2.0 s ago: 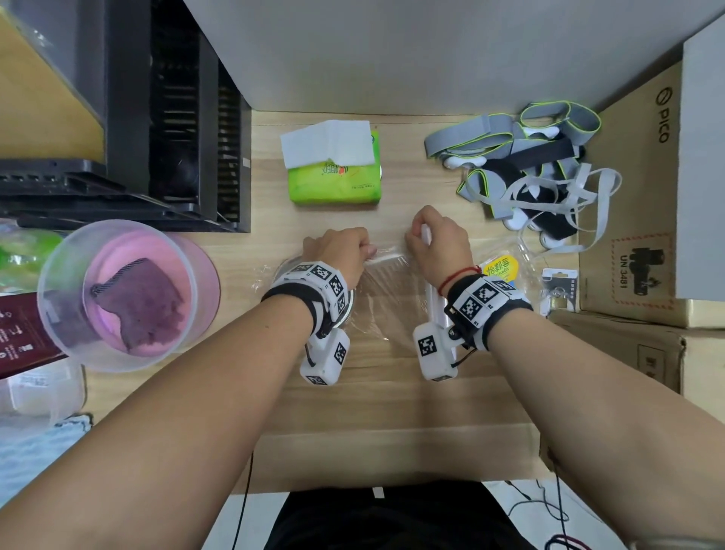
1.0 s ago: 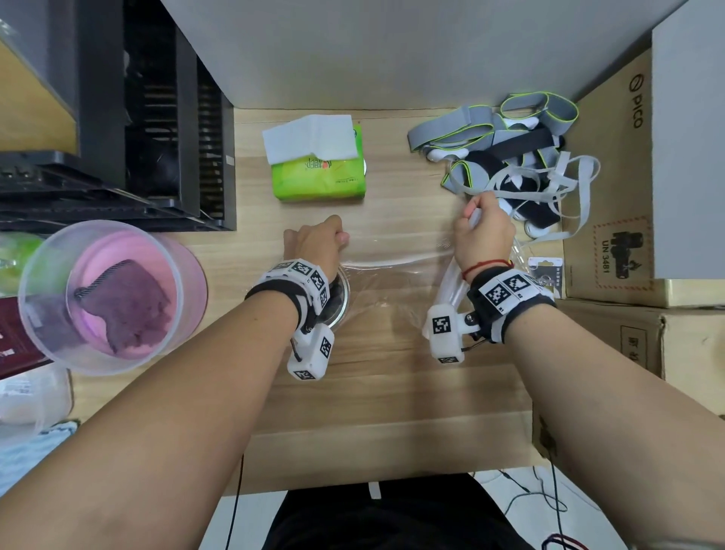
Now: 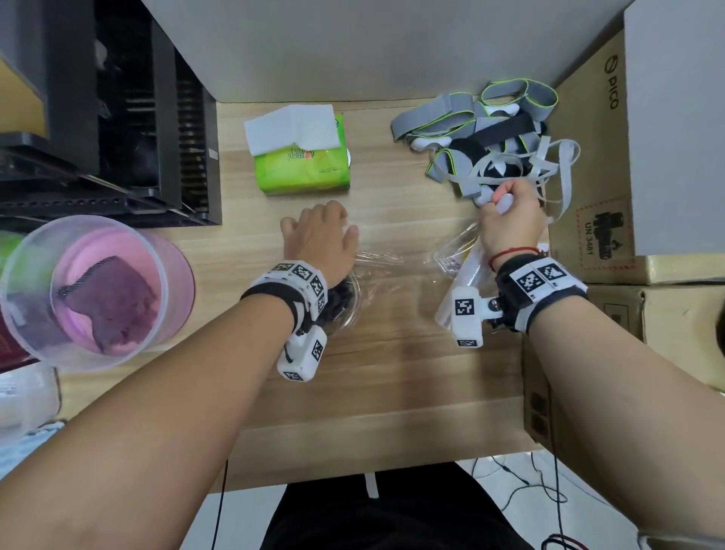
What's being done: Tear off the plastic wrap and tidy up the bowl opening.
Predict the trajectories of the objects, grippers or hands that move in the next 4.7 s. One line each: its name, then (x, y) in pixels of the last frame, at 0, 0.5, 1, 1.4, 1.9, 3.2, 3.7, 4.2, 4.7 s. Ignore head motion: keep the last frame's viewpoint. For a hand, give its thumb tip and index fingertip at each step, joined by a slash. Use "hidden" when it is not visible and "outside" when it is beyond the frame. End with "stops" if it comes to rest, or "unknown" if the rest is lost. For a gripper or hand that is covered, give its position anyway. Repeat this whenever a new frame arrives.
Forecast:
roll of plastic wrap: (468, 269) (474, 269) (510, 267) (501, 268) (460, 310) hidden (401, 278) stops
metal bowl with dark contents: (323, 293) (323, 293) (323, 293) (323, 293) (323, 293) (323, 293) (323, 293) (311, 303) (307, 315)
clear sheet of plastic wrap: (368, 278) (367, 282) (374, 294) (377, 300) (380, 301) (351, 285) (318, 294) (320, 296) (325, 299)
left hand: (349, 224)/(342, 218) (406, 274)/(387, 287) (388, 274)/(374, 288) (408, 263)/(402, 282) (409, 276)/(395, 293) (338, 225)/(336, 217) (278, 264)/(285, 282) (281, 275)/(292, 280) (290, 271)/(302, 260)
right hand: (492, 203)/(496, 197) (495, 208)/(496, 203) (543, 209)/(539, 198) (521, 199)/(519, 193) (426, 252)/(427, 248) (389, 252)/(389, 245) (345, 280)/(359, 280) (359, 284)/(363, 290) (340, 245)/(349, 253)

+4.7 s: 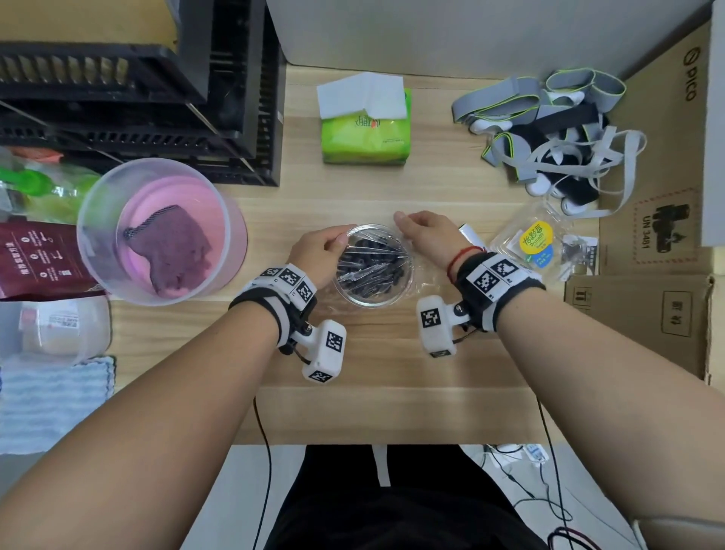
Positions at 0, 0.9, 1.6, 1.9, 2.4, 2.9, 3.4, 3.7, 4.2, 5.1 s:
left hand: (343, 235)/(354, 227) (344, 225)/(349, 239) (370, 215)/(362, 238) (363, 216)/(357, 236) (358, 230)/(349, 233) (342, 238)/(350, 257) (347, 263)/(350, 262) (357, 237)/(357, 248) (375, 234)/(375, 232) (373, 235)/(366, 238)
right hand: (395, 214)/(399, 226) (390, 209)/(398, 213) (396, 209)/(402, 212) (395, 210)/(402, 213) (396, 208)/(404, 212) (399, 208)/(406, 214) (405, 217)/(409, 221) (404, 217)/(408, 222) (403, 223)/(410, 231) (400, 227)/(410, 239)

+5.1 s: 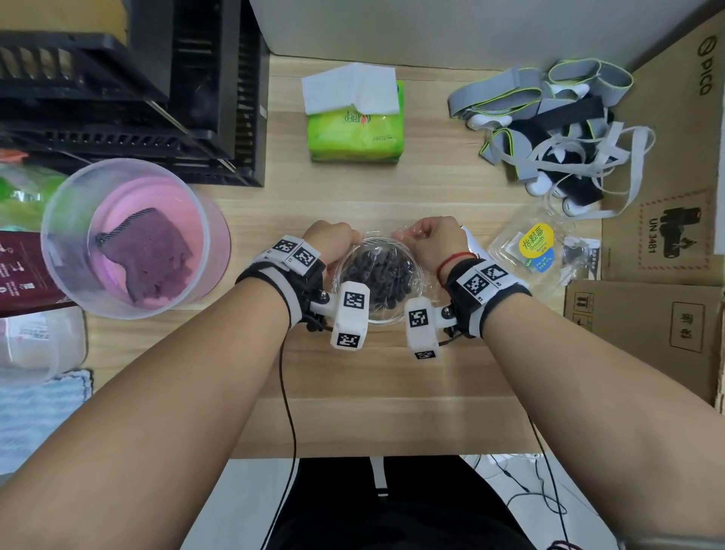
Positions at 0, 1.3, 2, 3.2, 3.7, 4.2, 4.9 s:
metal bowl with dark contents: (378, 279) (375, 278) (383, 272) (380, 264) (373, 271) (371, 239) (374, 236)
clear sheet of plastic wrap: (378, 273) (373, 277) (385, 268) (384, 265) (372, 270) (372, 234) (376, 234)
left hand: (364, 239)/(357, 242) (345, 229)/(338, 239) (389, 311)/(373, 209) (393, 315)/(372, 212) (359, 225)/(358, 228) (386, 241)/(350, 184) (381, 281)/(353, 189)
right hand: (394, 230)/(404, 242) (415, 244)/(416, 274) (422, 240)/(422, 248) (401, 232)/(398, 246) (399, 242)/(401, 240) (404, 236)/(413, 250) (408, 242)/(413, 235)

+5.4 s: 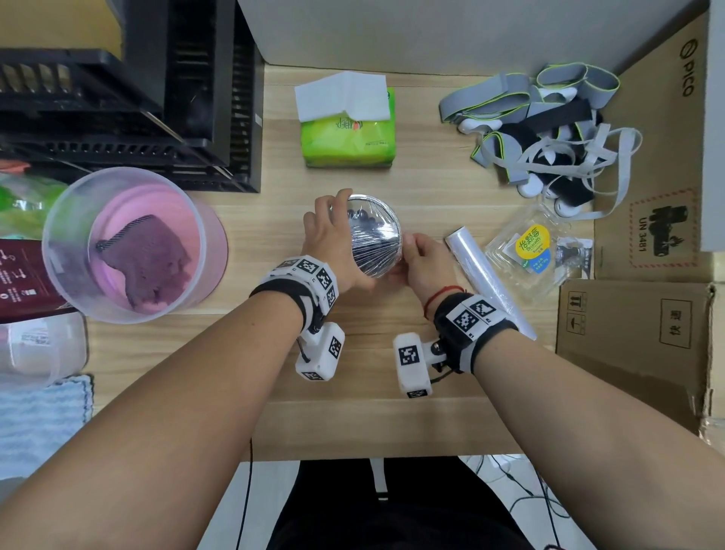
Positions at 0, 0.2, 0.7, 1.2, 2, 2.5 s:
left hand: (377, 283)/(346, 193) (377, 285)/(347, 194) (380, 285)/(346, 193) (379, 288)/(346, 195) (323, 210)/(321, 226) (321, 225)/(332, 220)
right hand: (405, 234)/(393, 255) (398, 234)/(392, 263) (388, 228)/(392, 225) (397, 217)/(392, 239) (391, 253)/(402, 252) (478, 264)/(485, 254)

